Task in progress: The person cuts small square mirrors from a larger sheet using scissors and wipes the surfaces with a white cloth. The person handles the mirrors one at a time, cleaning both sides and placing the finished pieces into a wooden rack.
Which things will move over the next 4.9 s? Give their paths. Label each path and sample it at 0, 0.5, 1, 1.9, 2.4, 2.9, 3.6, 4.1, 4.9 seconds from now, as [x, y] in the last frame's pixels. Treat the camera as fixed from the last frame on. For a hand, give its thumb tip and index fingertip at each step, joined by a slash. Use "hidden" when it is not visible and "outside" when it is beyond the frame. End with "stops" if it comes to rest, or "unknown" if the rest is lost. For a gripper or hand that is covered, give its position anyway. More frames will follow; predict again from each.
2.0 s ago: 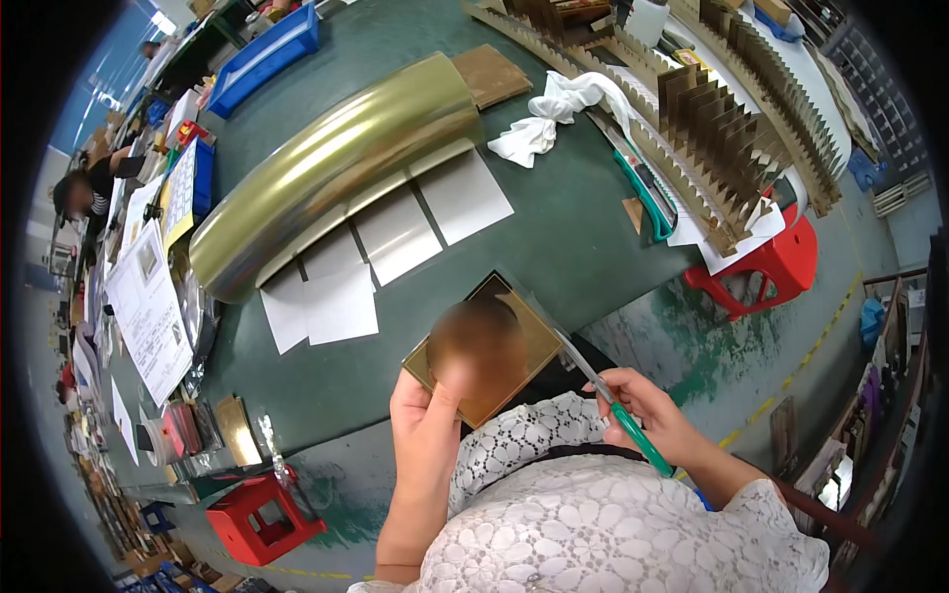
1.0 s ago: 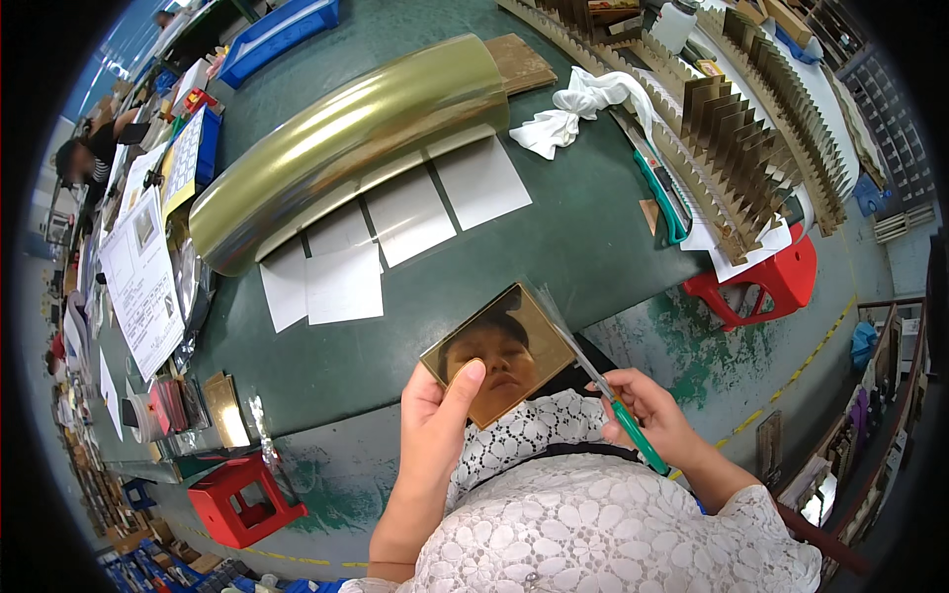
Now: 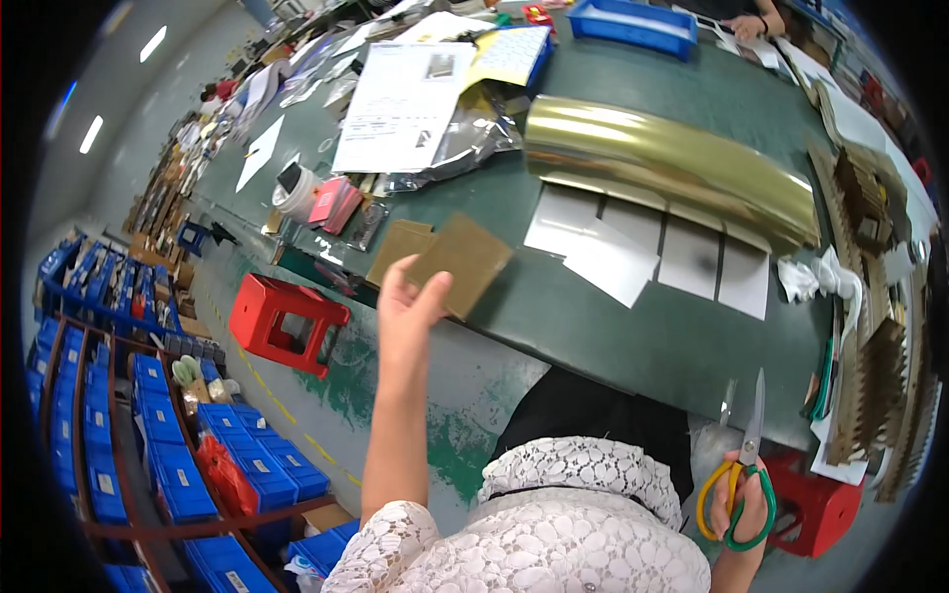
green and yellow scissors: [744, 466] [777, 439] [787, 401] [778, 402] [778, 401] [779, 398] [779, 391] [783, 403] [783, 398]
small square gold mirror: [460, 265] [400, 254] stops
left hand: [447, 273]/[427, 251] [372, 257]/[331, 237] [564, 300]/[547, 258] [544, 299]/[545, 267] [547, 298]/[550, 276] [553, 301]/[558, 284] [544, 297]/[550, 286] [606, 304]/[613, 274] [601, 321]/[610, 313]
right hand: [759, 474]/[729, 457] [785, 442]/[766, 420] [771, 410]/[796, 384] [757, 410]/[796, 385] [758, 402]/[796, 382] [760, 401]/[797, 382] stops

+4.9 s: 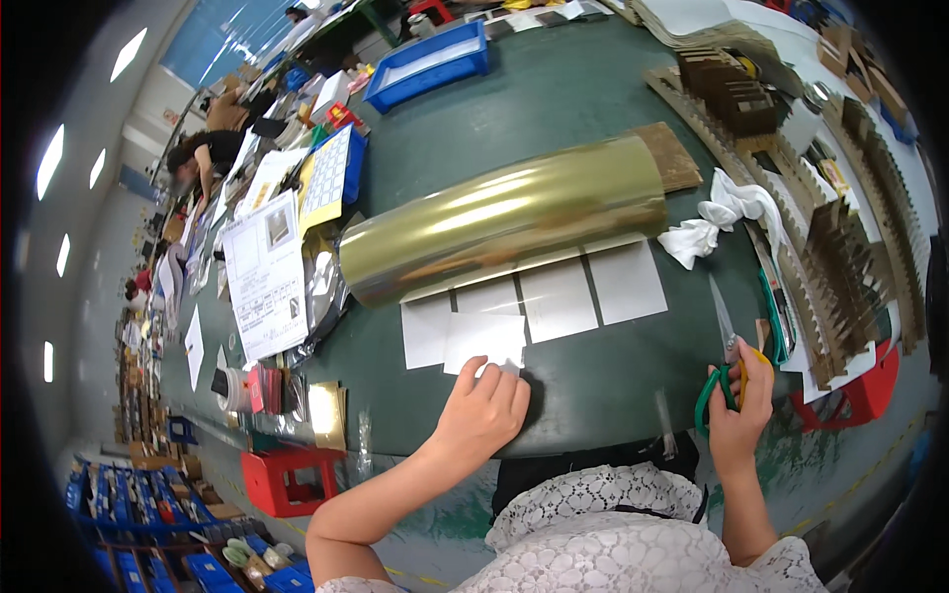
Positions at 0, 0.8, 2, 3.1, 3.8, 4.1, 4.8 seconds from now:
green and yellow scissors: [733, 368] [683, 414] [685, 483] [679, 486] [679, 488] [675, 478] [700, 453]
small square gold mirror: [485, 342] [608, 434] [602, 399] [607, 415] [615, 432] [623, 446] [612, 486]
left hand: [504, 400]/[509, 390] [551, 390]/[547, 391] [573, 414]/[586, 401] [588, 432]/[603, 418] [599, 445]/[608, 442] [607, 456]/[618, 453] [587, 462]/[607, 438]
right hand: [717, 377]/[741, 340] [652, 463]/[669, 393] [667, 532]/[666, 466] [648, 537]/[660, 476] [650, 526]/[659, 484] [654, 506]/[659, 475] [664, 485]/[673, 445]

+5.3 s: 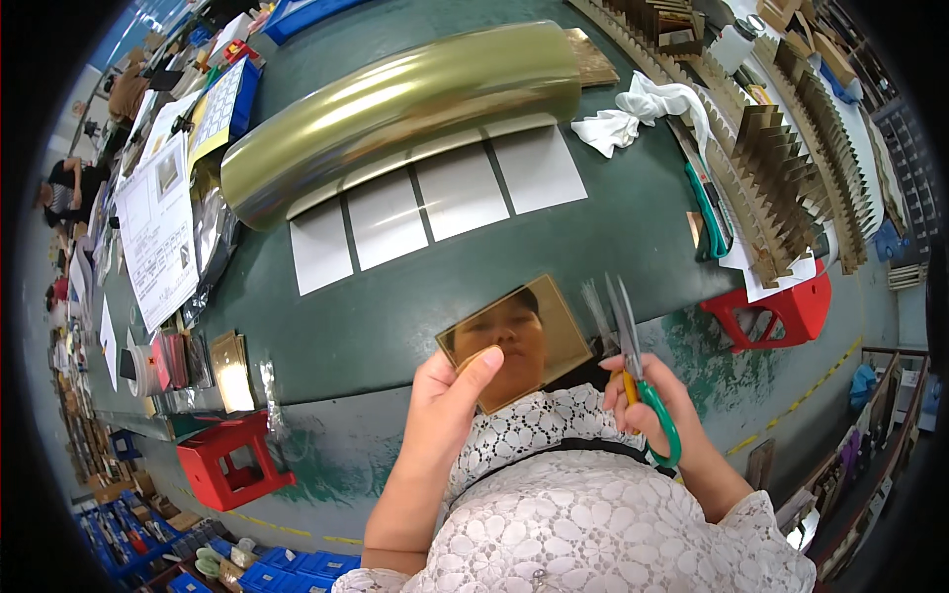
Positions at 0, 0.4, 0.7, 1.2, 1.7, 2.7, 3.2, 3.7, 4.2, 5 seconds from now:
green and yellow scissors: [635, 374] [625, 397] [626, 398] [629, 397] [625, 386] [626, 403] [627, 401] [628, 400] [618, 380] [630, 401]
small square gold mirror: [515, 342] [517, 335] [520, 335] [526, 334] [553, 360] [512, 331] [533, 326] [539, 327] [559, 359] [522, 344]
left hand: [489, 355]/[499, 331] [490, 349]/[495, 320] [493, 347]/[499, 322] [500, 342]/[508, 325] [528, 368]/[534, 353] [497, 331]/[491, 305] [515, 333]/[507, 305] [520, 335]/[511, 304] [543, 368]/[546, 342] [498, 348]/[493, 329]
right hand: [615, 417]/[609, 362] [601, 452]/[598, 387] [602, 453]/[598, 386] [602, 451]/[601, 386] [604, 426]/[604, 388] [607, 460]/[600, 395] [606, 454]/[600, 391] [607, 455]/[603, 392] [610, 402]/[600, 390] [612, 458]/[603, 390]

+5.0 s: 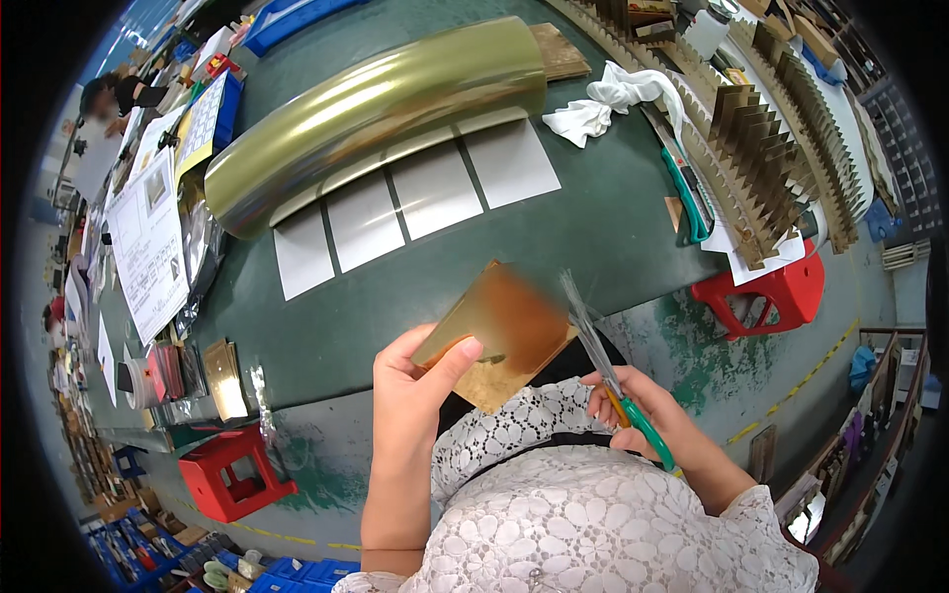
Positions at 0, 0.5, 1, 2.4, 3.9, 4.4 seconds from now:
green and yellow scissors: [615, 391] [620, 394] [618, 392] [612, 365] [688, 325] [692, 311]
small square gold mirror: [494, 335] [504, 346] [506, 347] [434, 283] [221, 377] [221, 377]
bunch of clear film scraps: [572, 294] [572, 294] [572, 294] [572, 294] [572, 294] [588, 311]
left hand: [476, 342]/[471, 324] [489, 350]/[488, 329] [491, 349]/[490, 328] [399, 307]/[415, 281] [577, 347]/[605, 313] [570, 310]/[579, 287]
right hand: [599, 449]/[587, 381] [596, 453]/[590, 379] [597, 451]/[592, 376] [624, 380]/[592, 370] [716, 345]/[657, 312] [713, 324]/[657, 300]

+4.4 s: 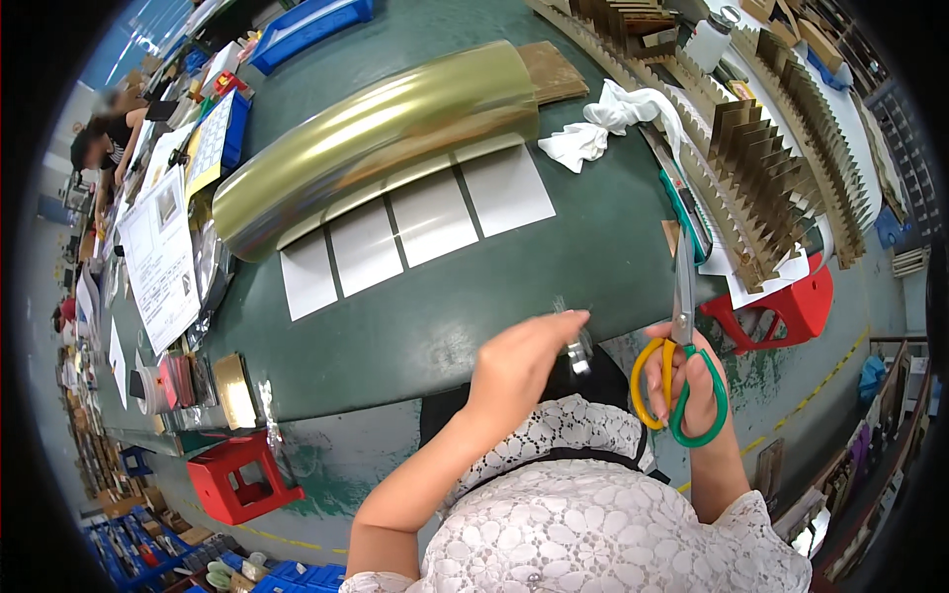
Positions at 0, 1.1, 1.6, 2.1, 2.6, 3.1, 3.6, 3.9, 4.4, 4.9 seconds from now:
green and yellow scissors: [681, 344] [544, 373] [580, 361] [592, 352] [638, 290] [610, 254] [602, 281] stops
roll of gold-tinted film: [374, 141] [374, 141] [374, 141] [374, 141] [374, 141] [374, 141] [370, 150] [356, 149] [350, 178] [369, 244]
film sheet with four silver squares: [399, 231] [399, 231] [399, 231] [399, 231] [399, 231] [399, 231] [399, 231] [386, 250] [396, 287] [436, 351]
bunch of clear film scraps: [574, 344] [259, 419] [250, 417] [275, 411] stops
left hand: [562, 338]/[572, 315] [300, 443]/[260, 383] [262, 429]/[251, 412] [275, 407]/[274, 401] [246, 392]/[232, 385] [359, 357]/[348, 328] [387, 329]/[383, 300] [386, 313]/[392, 267] [409, 380]/[389, 345] [450, 405]/[437, 361]
right hand: [701, 357]/[650, 329] [591, 358]/[559, 329] [621, 346]/[586, 319] [625, 344]/[591, 322] [630, 319]/[648, 274] [613, 251]/[631, 203] [510, 76]/[504, 88] [491, 59]/[482, 84] [501, 78]/[491, 102] [526, 127]/[515, 148]

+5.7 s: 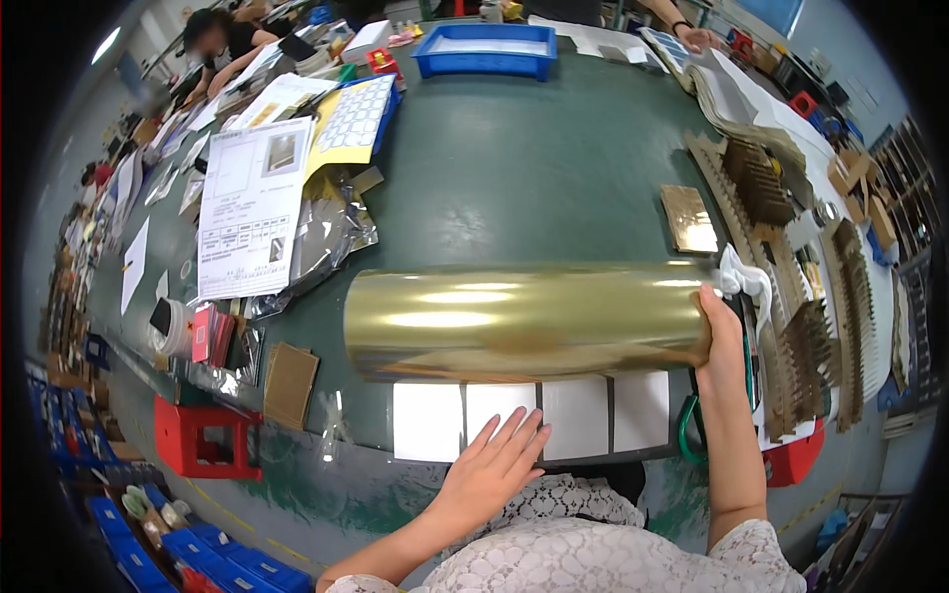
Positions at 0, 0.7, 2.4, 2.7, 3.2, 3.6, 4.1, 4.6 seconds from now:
roll of gold-tinted film: [526, 320] [542, 304] [536, 247] [530, 237] [527, 239] [515, 238] [519, 199] [515, 175]
film sheet with four silver squares: [538, 418] [557, 411] [553, 403] [557, 401] [559, 401] [563, 395] [560, 408] [563, 396]
left hand: [539, 472]/[547, 429] [546, 464]/[559, 423] [544, 451]/[557, 417] [547, 450]/[561, 414] [550, 452]/[559, 413] [563, 455]/[563, 410] [551, 456]/[563, 422] [557, 451]/[568, 414]
right hand: [707, 287]/[682, 288] [721, 274]/[694, 277] [540, 236]/[545, 195] [541, 198]/[546, 188] [543, 190]/[548, 187] [562, 219]/[551, 174] [538, 152]/[534, 147] [528, 183]/[515, 138]

